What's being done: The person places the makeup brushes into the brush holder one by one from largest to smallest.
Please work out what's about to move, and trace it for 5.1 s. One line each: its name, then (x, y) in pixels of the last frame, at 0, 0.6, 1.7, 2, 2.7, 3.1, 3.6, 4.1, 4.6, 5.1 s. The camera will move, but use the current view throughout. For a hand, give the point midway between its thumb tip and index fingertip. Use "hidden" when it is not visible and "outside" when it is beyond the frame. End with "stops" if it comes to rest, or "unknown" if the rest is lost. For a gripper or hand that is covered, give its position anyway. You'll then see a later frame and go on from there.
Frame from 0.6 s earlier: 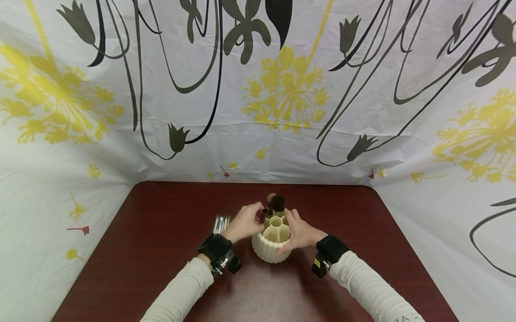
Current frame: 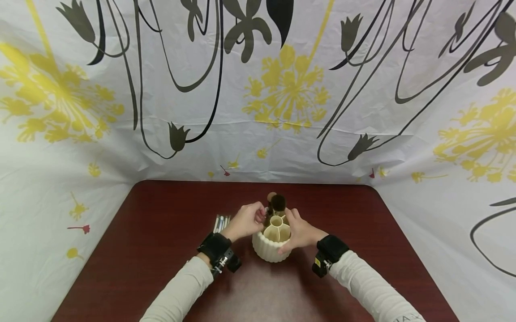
slim white brush with brown bristles: (216, 226) (216, 226) (216, 226) (216, 226) (216, 226) (216, 226) (212, 238) (211, 235) (211, 232) (211, 228)
left hand: (265, 222) (243, 214) (215, 220) (214, 222) (215, 227) (216, 227) (215, 228) (215, 228) (215, 227) (215, 218)

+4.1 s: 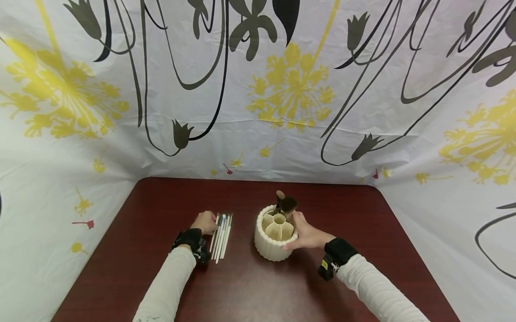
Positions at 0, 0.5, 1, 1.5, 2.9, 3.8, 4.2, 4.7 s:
slim white brush with brown bristles: (214, 233) (214, 231) (214, 226) (224, 210) (255, 204) (266, 198) (266, 200) (266, 203)
left hand: (217, 226) (217, 225) (218, 216) (226, 206) (257, 194) (267, 192) (266, 196) (266, 200)

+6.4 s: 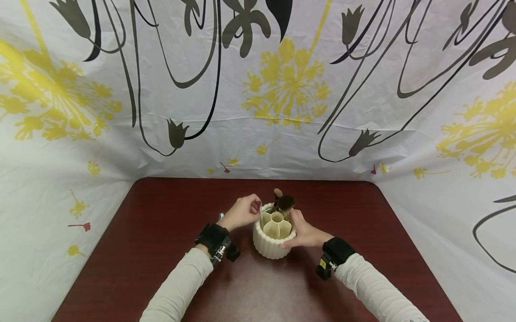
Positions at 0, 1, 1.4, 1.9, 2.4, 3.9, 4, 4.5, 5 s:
thin white brush with small dark tip: hidden (225, 236) (225, 236) (225, 236) (227, 233) (230, 223) (230, 222) (232, 217) (239, 211)
left hand: (263, 212) (239, 198) (233, 207) (232, 215) (233, 222) (235, 214) (236, 213) (238, 202) (245, 196)

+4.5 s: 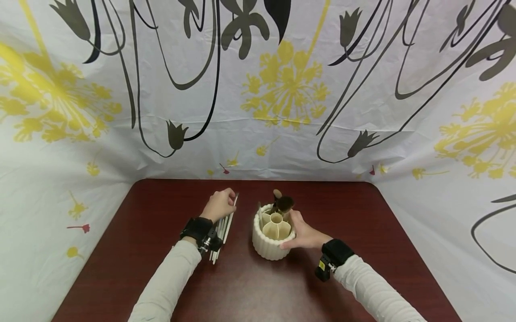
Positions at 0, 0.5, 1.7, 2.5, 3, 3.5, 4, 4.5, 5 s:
thin white brush with small dark tip: (231, 218) (238, 211) (259, 202) (260, 207) (260, 210) (259, 212) (260, 215) stops
left hand: (237, 203) (244, 197) (260, 191) (262, 202) (260, 206) (259, 211) (261, 215) (255, 210) (240, 207)

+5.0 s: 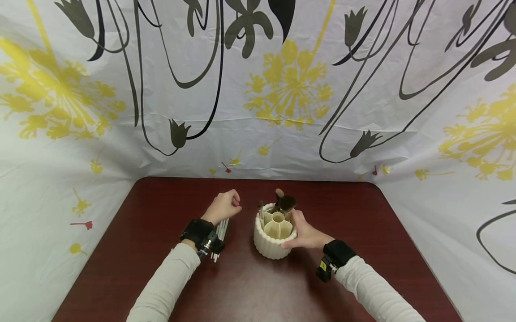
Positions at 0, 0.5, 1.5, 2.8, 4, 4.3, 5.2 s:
thin white brush with pale blue tip: hidden hidden (219, 236) (221, 226) (240, 208) (245, 202) (265, 208)
left hand: (242, 206) (230, 210) (224, 223) (226, 216) (244, 197) (247, 194) (267, 201)

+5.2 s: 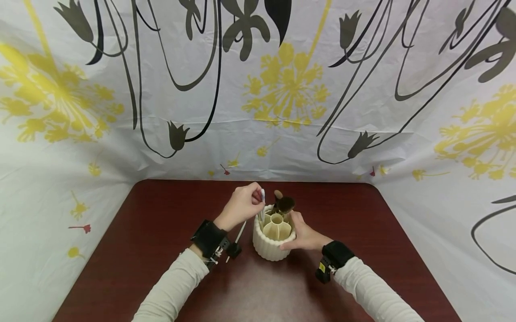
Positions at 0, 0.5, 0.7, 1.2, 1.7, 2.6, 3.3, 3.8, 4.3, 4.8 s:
left hand: (265, 202) (265, 205) (264, 207) (263, 206) (251, 202) (225, 211) (221, 218) (221, 225) stops

